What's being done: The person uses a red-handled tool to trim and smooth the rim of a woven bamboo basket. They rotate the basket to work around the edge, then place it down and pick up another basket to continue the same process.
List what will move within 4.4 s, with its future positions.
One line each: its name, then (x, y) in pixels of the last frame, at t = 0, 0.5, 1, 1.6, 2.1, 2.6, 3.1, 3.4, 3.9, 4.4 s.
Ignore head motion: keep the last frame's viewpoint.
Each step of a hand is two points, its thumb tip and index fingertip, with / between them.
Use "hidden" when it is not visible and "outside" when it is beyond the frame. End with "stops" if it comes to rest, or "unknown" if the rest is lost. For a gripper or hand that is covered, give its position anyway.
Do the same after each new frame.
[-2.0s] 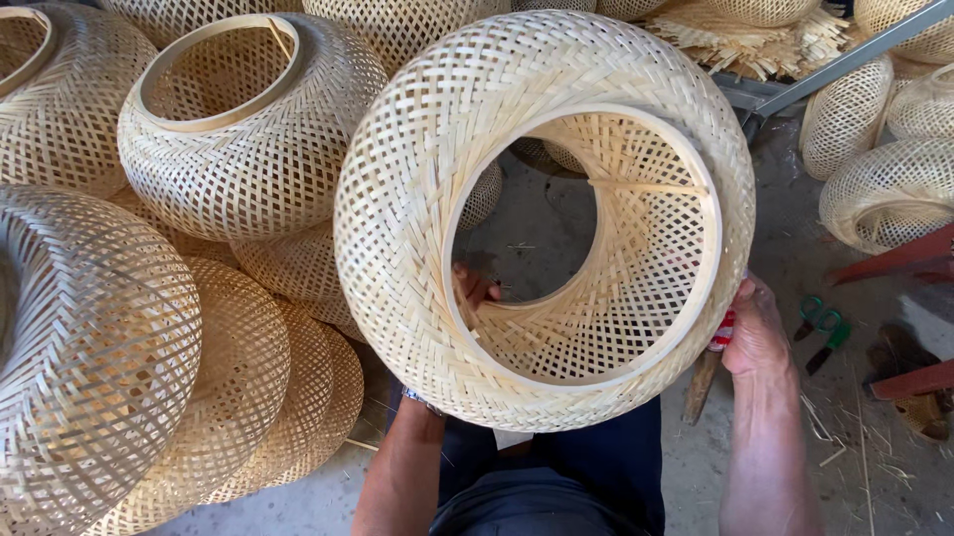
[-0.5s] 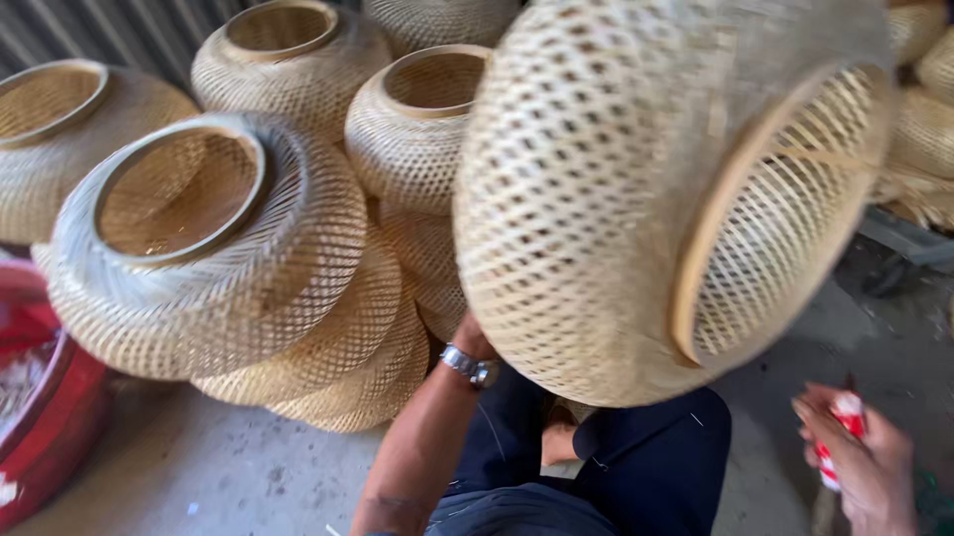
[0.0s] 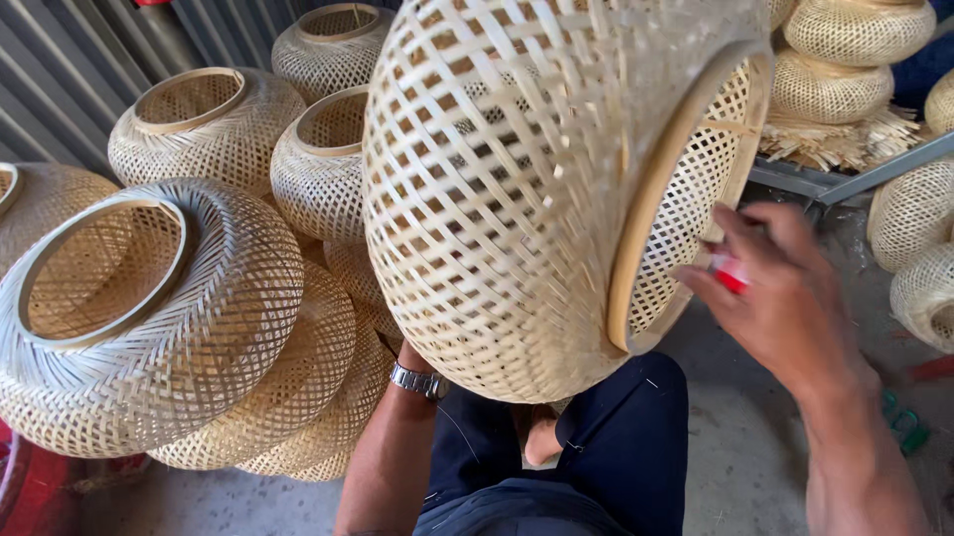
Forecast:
woven bamboo basket: (563, 186) (618, 182) (564, 164) outside outside (281, 531) (279, 514) (277, 532) (277, 532) hidden
knife wrapped in red and white tape: (730, 275) hidden hidden (625, 381) (618, 383) (609, 385) (601, 387) (597, 388) (630, 365) (651, 332)
left hand: (450, 249)/(476, 241) (482, 223)/(510, 212) (443, 212)/(465, 197) outside outside (332, 487)/(272, 500) (335, 512)/(295, 498) (407, 528)/(372, 502) (449, 483)/(452, 467) (474, 370)/(462, 349)
right hand: (701, 286)/(726, 226) (653, 297)/(651, 243) (689, 294)/(687, 284) (602, 345)/(586, 360) (588, 340)/(561, 360) (569, 344)/(553, 358) (564, 363)/(570, 368) (569, 381)/(575, 380) (617, 353)/(616, 362) (641, 335)/(645, 338)

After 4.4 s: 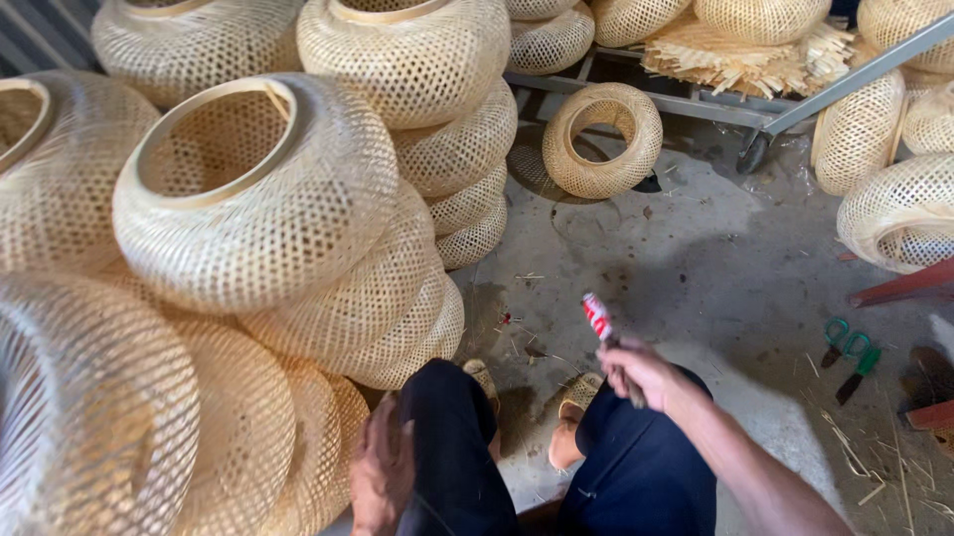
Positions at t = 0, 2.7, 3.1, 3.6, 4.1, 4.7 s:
woven bamboo basket: (602, 140) (601, 272) (588, 265) (543, 263) (511, 248) (537, 276)
knife wrapped in red and white tape: (610, 339) hidden (597, 293) (580, 275) (633, 352) (762, 319)
left hand: (407, 428)/(387, 403) (471, 423)/(456, 411) (526, 356)/(529, 344) (494, 251)/(511, 248) (492, 224)/(505, 228) (550, 220)/(553, 215)
right hand: (600, 344)/(604, 346) (617, 283)/(618, 270) (592, 298)/(596, 272) (577, 288)/(584, 259) (695, 398)/(677, 369) (706, 360)/(708, 326)

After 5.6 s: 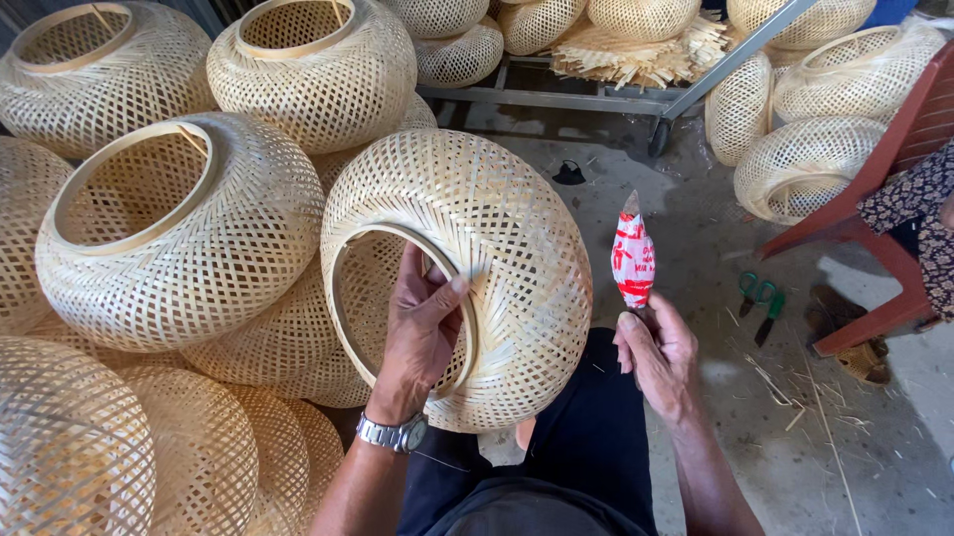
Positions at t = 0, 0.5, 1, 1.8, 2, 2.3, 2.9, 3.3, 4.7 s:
knife wrapped in red and white tape: (635, 283) (642, 274) (650, 291) (636, 306) (620, 312) (616, 316) (569, 272) (536, 282) (642, 220)
left hand: (465, 280)/(431, 222) (471, 294)/(450, 239) (484, 301)/(429, 238) (521, 317)/(450, 251) (521, 317)/(452, 251) (519, 317)/(449, 252) (523, 319)/(462, 238) (525, 324)/(470, 233) (518, 312)/(470, 241)
right hand: (627, 318)/(622, 298) (634, 304)/(631, 284) (672, 298)/(629, 271) (603, 328)/(585, 276) (586, 336)/(569, 276) (582, 340)/(568, 280) (551, 298)/(534, 239) (550, 302)/(502, 254) (607, 231)/(618, 213)

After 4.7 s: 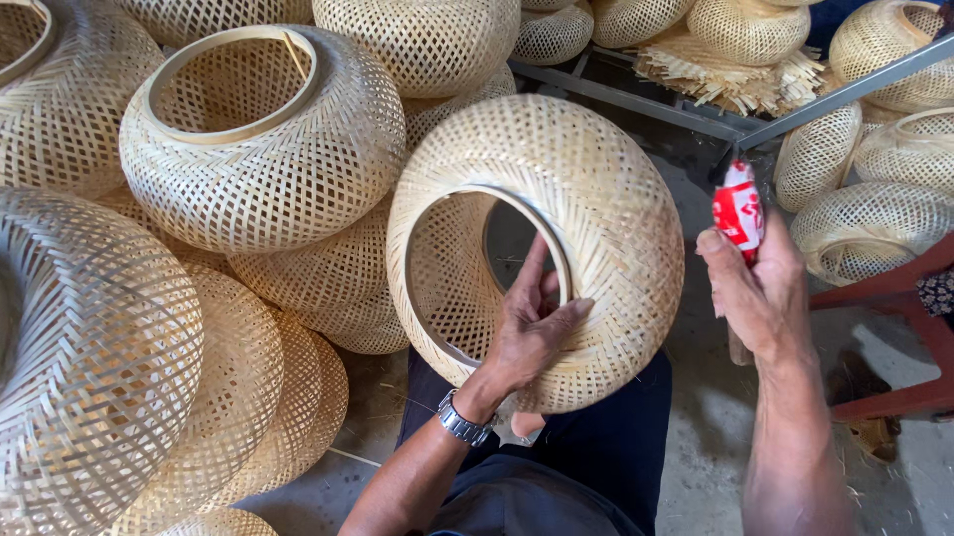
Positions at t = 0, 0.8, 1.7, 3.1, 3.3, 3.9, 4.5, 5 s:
woven bamboo basket: (535, 253) (545, 226) (534, 209) (532, 224) (530, 223) (534, 229) (549, 218) (537, 227)
knife wrapped in red and white tape: (739, 238) (706, 260) (672, 291) (720, 336) (719, 334) (717, 331) (733, 273) (725, 282)
left hand: (587, 305)/(549, 224) (572, 247)/(582, 223) (554, 223)/(560, 197) (566, 214)/(570, 187) (565, 215)/(571, 187) (565, 218)/(570, 191) (543, 227)/(553, 199) (510, 245)/(519, 217)
right hand: (699, 243)/(711, 227) (684, 249)/(687, 234) (655, 295)/(667, 252) (641, 309)/(639, 241) (636, 309)/(630, 240) (647, 321)/(618, 269) (713, 277)/(736, 210) (686, 275)/(710, 227)

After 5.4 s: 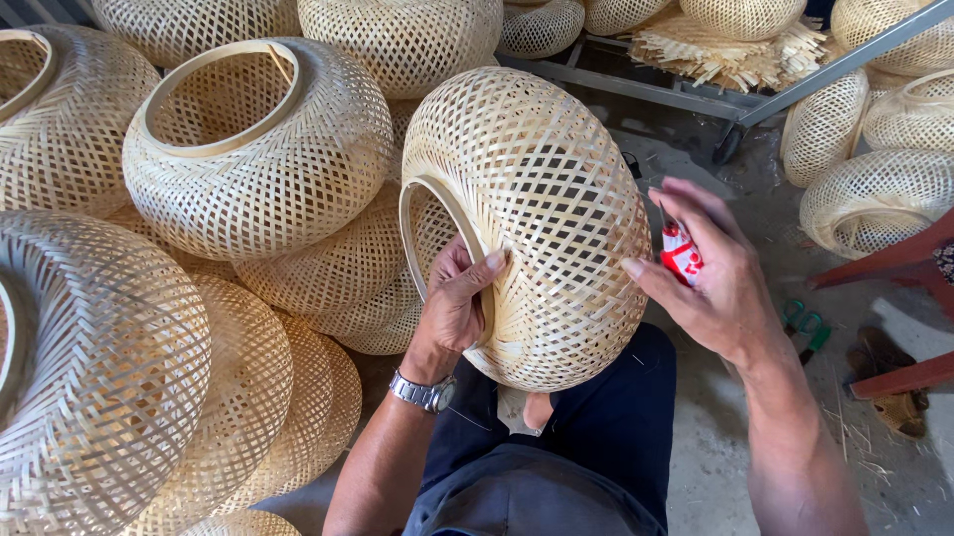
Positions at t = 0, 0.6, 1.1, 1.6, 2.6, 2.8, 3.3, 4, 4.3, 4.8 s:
woven bamboo basket: (525, 229) (523, 229) (527, 226) (529, 231) (526, 235) (530, 231) (506, 215) (507, 220) stops
knife wrapped in red and white tape: (683, 259) (672, 263) (662, 300) (672, 292) (636, 283) (709, 258) (681, 247) (680, 258) (679, 262) (682, 267)
left hand: (498, 256)/(506, 224) (502, 274)/(503, 229) (498, 274)/(499, 231) (502, 250)/(507, 219) (515, 251)/(522, 216) (535, 268)/(537, 227) (587, 311)/(571, 272) (529, 273)/(541, 269) (528, 261)/(540, 257) (485, 254)/(495, 237)
right hand: (633, 266)/(661, 195) (633, 271)/(661, 199) (610, 295)/(626, 260) (616, 292)/(630, 246) (604, 283)/(624, 241) (631, 267)/(680, 192) (626, 265)/(651, 185) (628, 279)/(656, 196) (627, 285)/(656, 202) (629, 285)/(656, 206)

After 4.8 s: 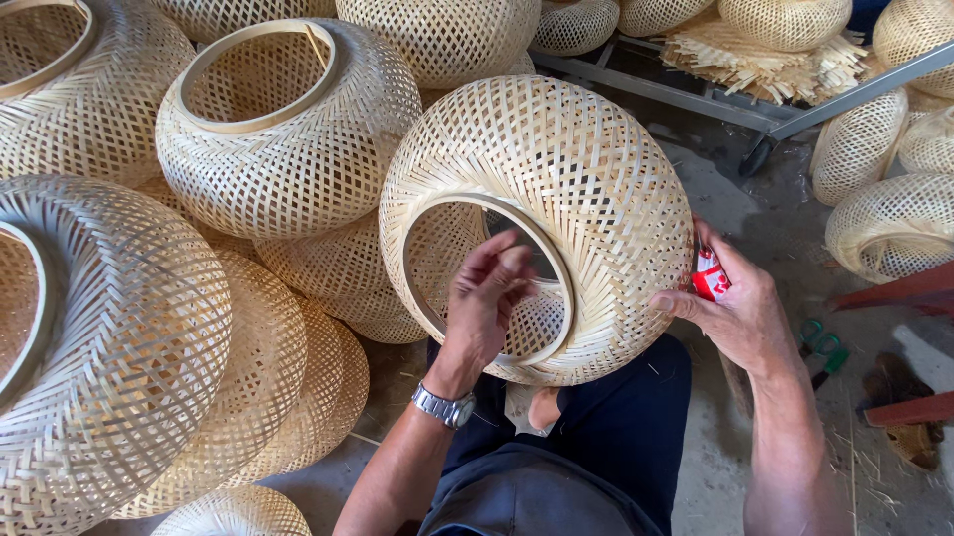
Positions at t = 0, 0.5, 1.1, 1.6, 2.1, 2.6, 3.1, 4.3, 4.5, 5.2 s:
woven bamboo basket: (537, 229) (529, 238) (532, 249) (552, 249) (555, 251) (561, 254) (545, 230) (536, 253) (533, 253) (524, 251)
knife wrapped in red and white tape: (711, 283) (708, 296) (712, 310) (726, 323) (725, 333) (721, 356) (715, 350) (713, 405) (657, 376) (631, 376)
left hand: (509, 257)/(520, 241) (557, 287)/(571, 279) (562, 286)/(569, 289) (512, 267)/(526, 253) (536, 288)/(544, 291) (506, 203)/(519, 210) (551, 246)/(557, 222) (599, 310)/(573, 233) (606, 315)/(581, 256) (605, 317)/(583, 265)
right hand: (655, 298)/(687, 219) (652, 311)/(679, 232) (659, 326)/(686, 244) (675, 332)/(702, 256) (673, 337)/(702, 266) (676, 357)/(706, 294) (672, 338)/(716, 278) (699, 410)/(673, 322) (624, 381)/(623, 295) (598, 385)/(613, 288)

